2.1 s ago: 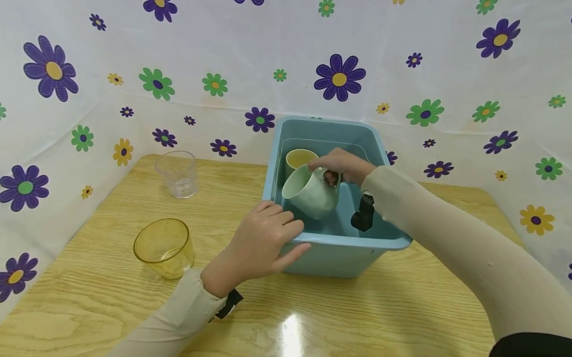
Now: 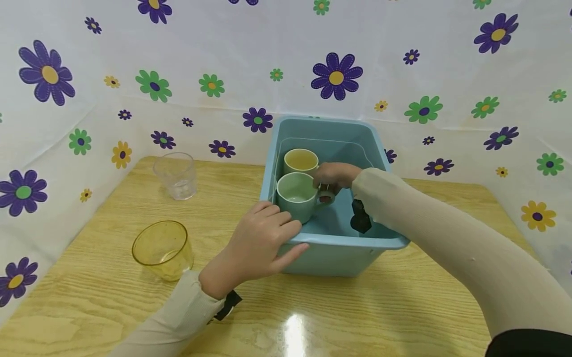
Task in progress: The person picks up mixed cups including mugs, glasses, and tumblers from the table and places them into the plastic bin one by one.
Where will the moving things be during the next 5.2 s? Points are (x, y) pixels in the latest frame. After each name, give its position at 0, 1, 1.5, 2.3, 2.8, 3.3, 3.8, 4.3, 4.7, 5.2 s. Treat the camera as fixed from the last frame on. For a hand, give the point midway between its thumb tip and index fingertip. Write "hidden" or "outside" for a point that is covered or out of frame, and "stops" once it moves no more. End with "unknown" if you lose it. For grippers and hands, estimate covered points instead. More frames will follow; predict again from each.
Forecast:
right hand: (303, 188) (302, 178) (304, 145) (377, 134) (407, 173) (370, 226) (355, 241) (347, 239) stops

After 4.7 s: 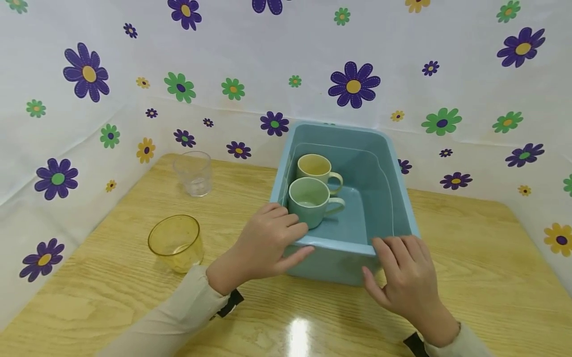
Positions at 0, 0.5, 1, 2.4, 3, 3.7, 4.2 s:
left hand: (296, 239) (299, 237) (300, 237) (272, 210) (226, 200) (186, 210) (180, 209)

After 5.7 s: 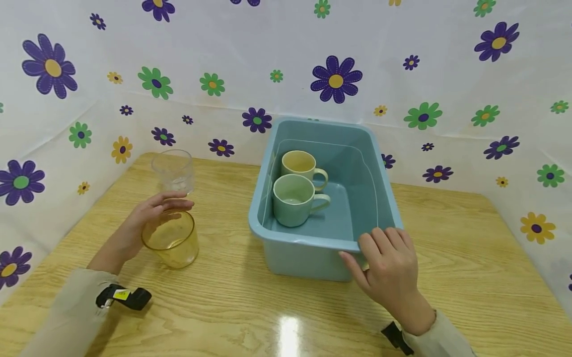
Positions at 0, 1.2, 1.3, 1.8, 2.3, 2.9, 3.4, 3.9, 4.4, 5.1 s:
amber glass tumbler: (173, 239) (177, 234) (181, 232) (185, 231) (190, 229) (195, 227) (196, 223) (198, 223) (199, 216) (191, 190)
left hand: (175, 200) (177, 225) (181, 223) (180, 226) (188, 224) (194, 222) (196, 218) (197, 218) (198, 209) (190, 187)

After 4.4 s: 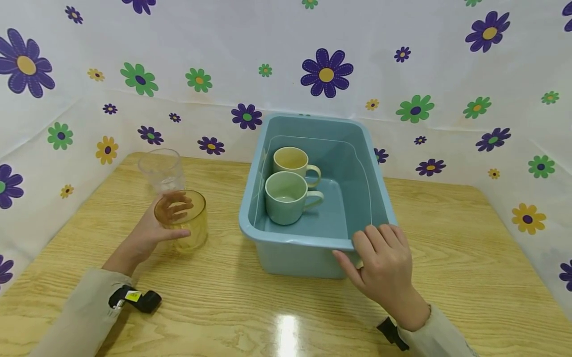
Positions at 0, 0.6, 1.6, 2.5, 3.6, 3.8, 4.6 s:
amber glass tumbler: (183, 219) (171, 193) (196, 150) (278, 127) (352, 159) (356, 162) (351, 176)
left hand: (187, 210) (177, 187) (201, 143) (276, 119) (349, 156) (353, 159) (348, 170)

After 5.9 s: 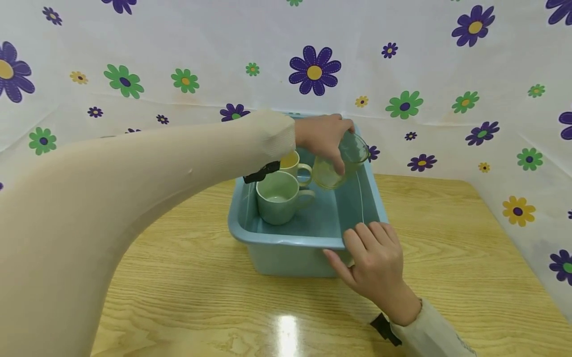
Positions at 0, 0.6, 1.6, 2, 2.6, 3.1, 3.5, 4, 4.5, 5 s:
amber glass tumbler: (340, 163) (334, 164) (330, 181) (330, 186) stops
left hand: (336, 154) (327, 159) (325, 171) (322, 178) (321, 180) (327, 178) (328, 171) (335, 162) (328, 170) (316, 162)

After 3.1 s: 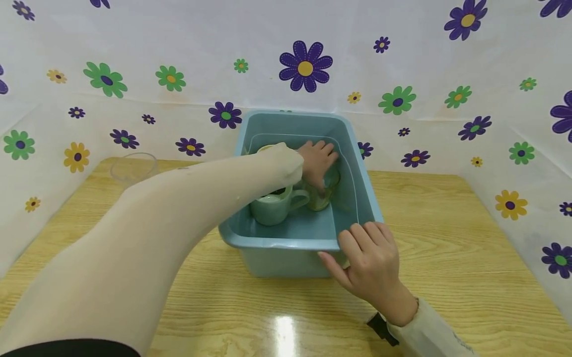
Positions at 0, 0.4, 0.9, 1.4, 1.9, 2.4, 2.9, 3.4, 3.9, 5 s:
left hand: (321, 176) (321, 170) (328, 161) (321, 170) (308, 162) (262, 129) (184, 131) (128, 148) (126, 163) (136, 167)

